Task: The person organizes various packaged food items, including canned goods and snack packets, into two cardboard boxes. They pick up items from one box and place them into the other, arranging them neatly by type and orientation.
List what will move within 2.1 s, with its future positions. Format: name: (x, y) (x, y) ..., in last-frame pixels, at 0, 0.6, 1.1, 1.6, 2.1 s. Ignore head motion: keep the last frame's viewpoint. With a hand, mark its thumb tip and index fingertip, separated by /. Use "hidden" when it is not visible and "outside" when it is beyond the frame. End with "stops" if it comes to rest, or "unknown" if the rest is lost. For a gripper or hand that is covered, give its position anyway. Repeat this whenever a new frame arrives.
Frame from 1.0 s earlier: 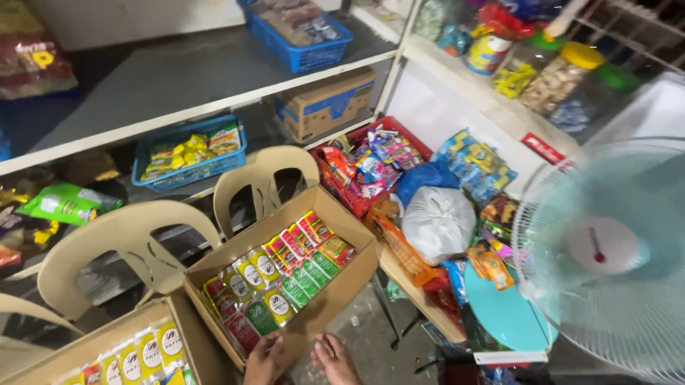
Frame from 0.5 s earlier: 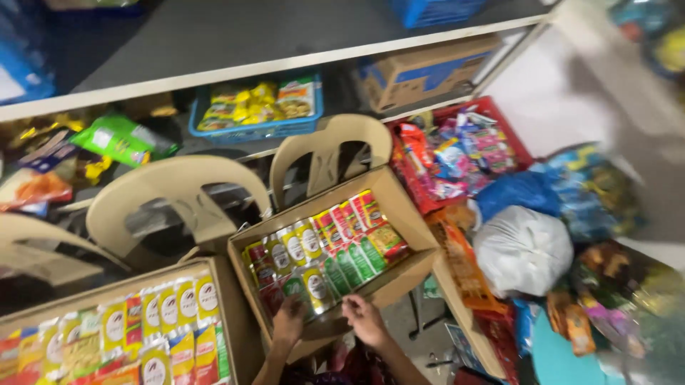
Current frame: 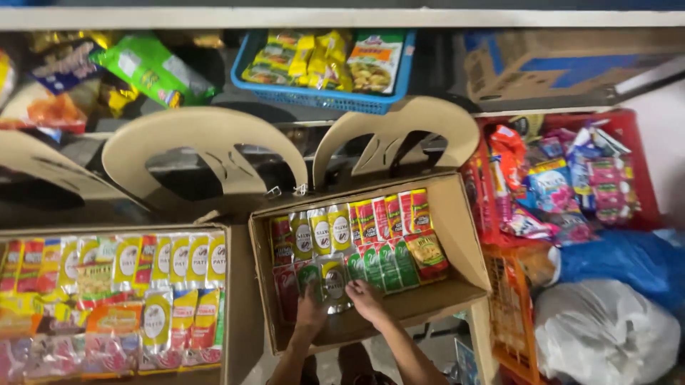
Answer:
yellow and silver Patis sachet bundle: (333, 283) (342, 272) (348, 291) (292, 313) (223, 335)
left hand: (332, 298)/(314, 282) (343, 292)/(335, 277) (346, 315)/(335, 288) (302, 361)/(282, 312) (225, 384)/(204, 331)
right hand: (347, 286)/(347, 288) (348, 291)/(343, 283) (356, 266)/(341, 270) (304, 271)/(289, 275) (243, 286)/(229, 291)

